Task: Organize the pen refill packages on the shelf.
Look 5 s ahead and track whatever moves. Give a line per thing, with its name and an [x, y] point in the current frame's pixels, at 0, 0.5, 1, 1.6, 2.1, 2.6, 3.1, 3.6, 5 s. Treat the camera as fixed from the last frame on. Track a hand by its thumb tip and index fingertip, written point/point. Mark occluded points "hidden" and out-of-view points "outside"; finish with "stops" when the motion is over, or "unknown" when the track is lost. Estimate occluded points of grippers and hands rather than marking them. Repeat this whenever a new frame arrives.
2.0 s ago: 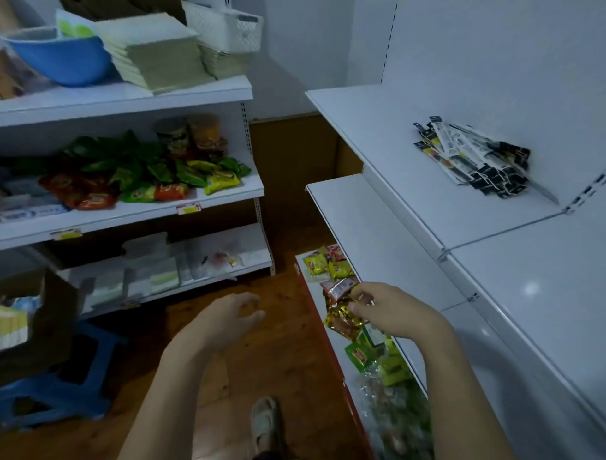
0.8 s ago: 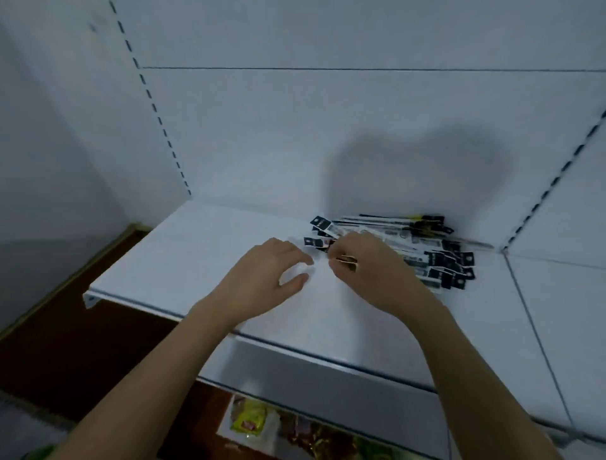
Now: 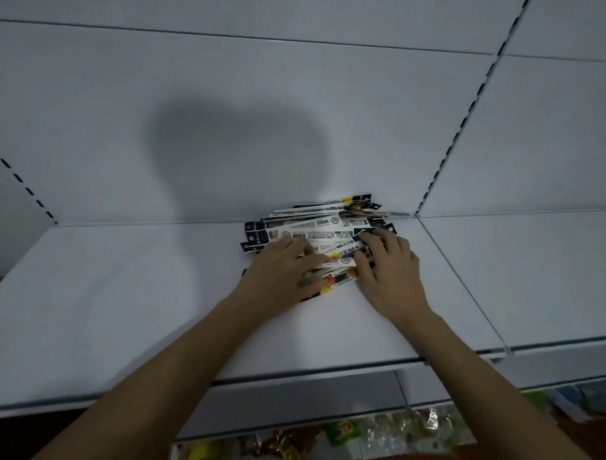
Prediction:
bunch of pen refill packs: [320, 267] [332, 263] [334, 270] [332, 286] [342, 324] [331, 325] [320, 241] [213, 253] [340, 238]
left hand: [323, 279]/[320, 259] [334, 280]/[331, 262] [320, 282]/[330, 265] [337, 298]/[341, 277] [371, 367]/[356, 304] [344, 319]/[343, 321] [329, 267]/[342, 241] [234, 244]/[233, 242] [333, 305]/[332, 265]
right hand: [359, 256]/[361, 240] [344, 274]/[337, 259] [385, 248]/[375, 256] [384, 251]/[373, 255] [386, 249]/[373, 252] [385, 251]/[372, 252] [304, 244]/[312, 204] [301, 267]/[301, 261] [313, 249]/[315, 247]

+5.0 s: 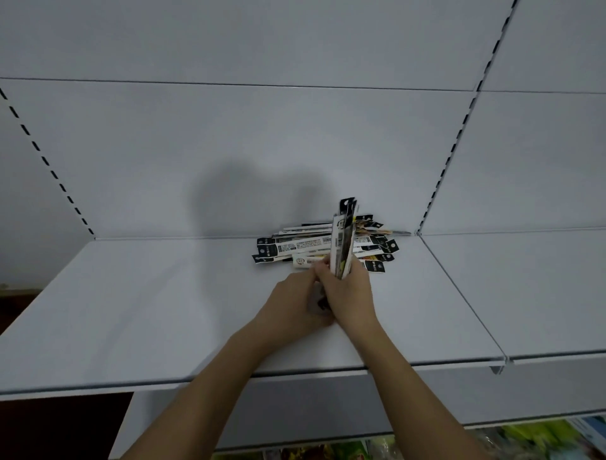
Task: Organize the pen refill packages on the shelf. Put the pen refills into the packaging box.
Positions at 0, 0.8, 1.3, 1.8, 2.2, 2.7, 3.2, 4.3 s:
bunch of pen refill packs: [341, 251] [533, 357] outside outside outside outside outside outside
left hand: [335, 313]/[335, 277] [428, 363]/[422, 329] outside outside outside outside outside outside
right hand: [317, 261]/[318, 259] [498, 367]/[506, 384] outside outside outside outside outside outside

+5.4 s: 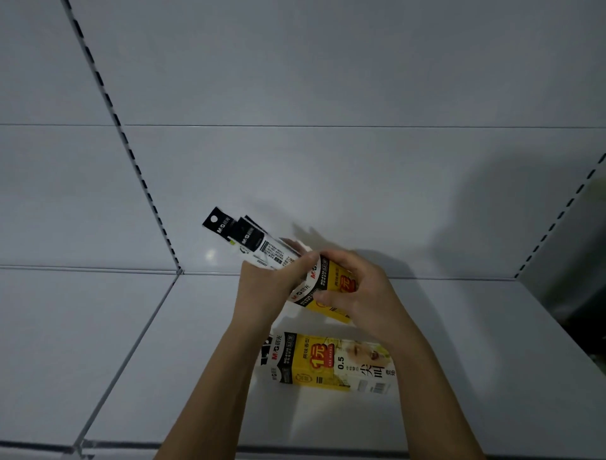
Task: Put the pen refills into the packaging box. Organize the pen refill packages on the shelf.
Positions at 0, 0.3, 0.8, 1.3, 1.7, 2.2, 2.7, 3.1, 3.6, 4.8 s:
bunch of pen refill packs: [267, 250] [262, 262] [275, 258] hidden hidden hidden hidden hidden hidden hidden
yellow and white refill box: [343, 288] [341, 290] [332, 288] [335, 295] [333, 295] [328, 296] [330, 308] [330, 308] [330, 308] hidden
left hand: [315, 256]/[306, 252] [262, 235]/[217, 211] [282, 255]/[275, 243] [282, 275]/[299, 270] [287, 286]/[290, 283] [278, 289]/[273, 287] [251, 294]/[259, 283] [238, 357]/[232, 336] outside outside
right hand: [315, 296]/[316, 252] [313, 300]/[313, 256] [309, 295]/[311, 251] [298, 300]/[300, 260] [297, 302]/[299, 261] [288, 304]/[292, 264] [298, 296]/[300, 274] [272, 344]/[263, 349] outside outside

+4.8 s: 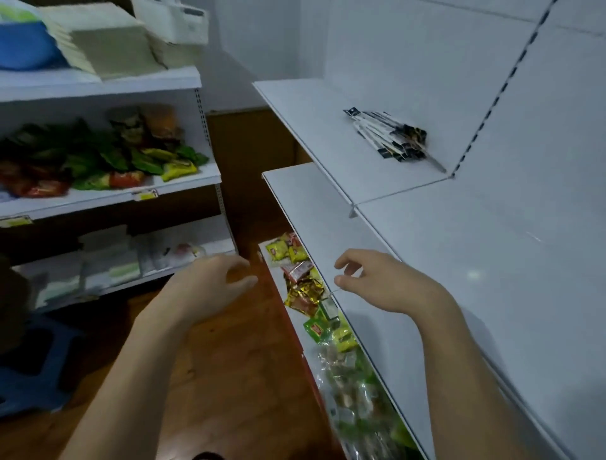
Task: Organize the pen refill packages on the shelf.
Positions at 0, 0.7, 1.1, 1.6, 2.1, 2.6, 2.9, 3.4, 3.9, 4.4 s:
bunch of pen refill packs: hidden hidden hidden [364, 129] [359, 129] [360, 132] [358, 132] [358, 134] [355, 138] [348, 134]
pile of pen refill packs: [390, 135] [390, 135] [390, 135] [390, 135] [390, 135] [383, 126] [374, 121] [372, 119] [369, 117] [357, 109]
left hand: [258, 274]/[253, 259] [248, 134]/[255, 128] [286, 98]/[291, 100] [354, 121]/[365, 122] [352, 130]/[367, 127] [350, 132]/[354, 131] [345, 134]/[359, 130] [346, 129]/[361, 129] [340, 134]/[355, 138] [342, 133]/[352, 138]
right hand: [332, 272]/[332, 265] [286, 146]/[292, 150] [306, 111]/[307, 116] [373, 131]/[383, 127] [374, 127]/[374, 128] [379, 114]/[390, 125] [391, 115]/[393, 116] [395, 140]/[397, 139] [390, 140]/[385, 152] [394, 132]/[383, 143]

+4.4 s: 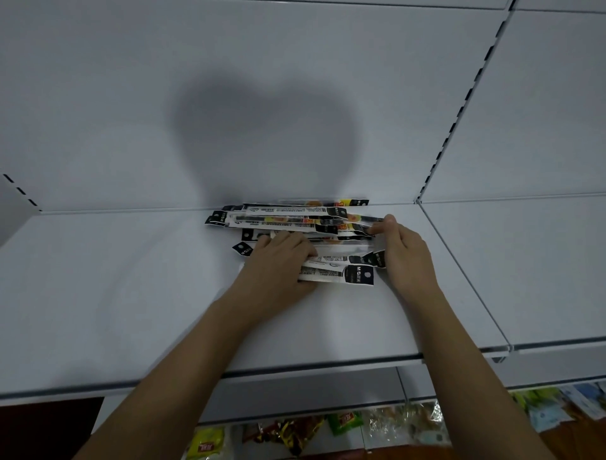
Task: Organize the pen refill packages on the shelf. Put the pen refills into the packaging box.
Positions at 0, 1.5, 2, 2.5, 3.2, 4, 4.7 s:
bunch of pen refill packs: [311, 265] [310, 230] [340, 261] [431, 409] outside outside outside
left hand: [317, 275]/[311, 263] [305, 260]/[307, 215] [336, 286]/[348, 273] [417, 442]/[416, 439] outside outside outside
right hand: [392, 215]/[366, 233] [289, 225]/[299, 191] [320, 267]/[322, 256] outside outside outside outside

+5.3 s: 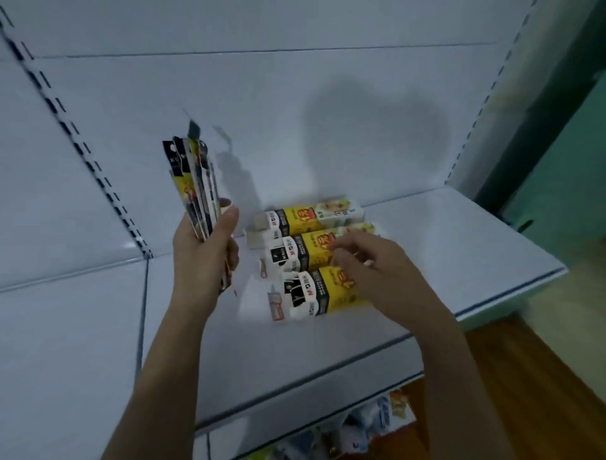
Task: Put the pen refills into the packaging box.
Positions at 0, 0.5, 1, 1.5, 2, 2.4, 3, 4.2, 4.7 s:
bunch of pen refill packs: [201, 201] [175, 209] [187, 217] [182, 213] [188, 200] [187, 184] [202, 199] [242, 199] [257, 204]
yellow and white refill box: [308, 217] [308, 217] [308, 217] [304, 219] [295, 208] [297, 206] [306, 207] [296, 202] [291, 206]
left hand: [229, 208]/[229, 215] [187, 194]/[219, 217] [194, 199]/[189, 209] [204, 197]/[188, 204] [206, 181]/[208, 194] [215, 168]/[211, 174] [234, 184]/[234, 197] [252, 188]/[232, 180] [254, 206]/[254, 204]
right hand: [338, 250]/[327, 250] [299, 213]/[289, 200] [292, 247]/[275, 219] [288, 218]/[277, 201] [286, 222]/[271, 191] [292, 221]/[280, 184] [300, 226]/[286, 191] [292, 217]/[281, 176] [288, 218]/[272, 178]

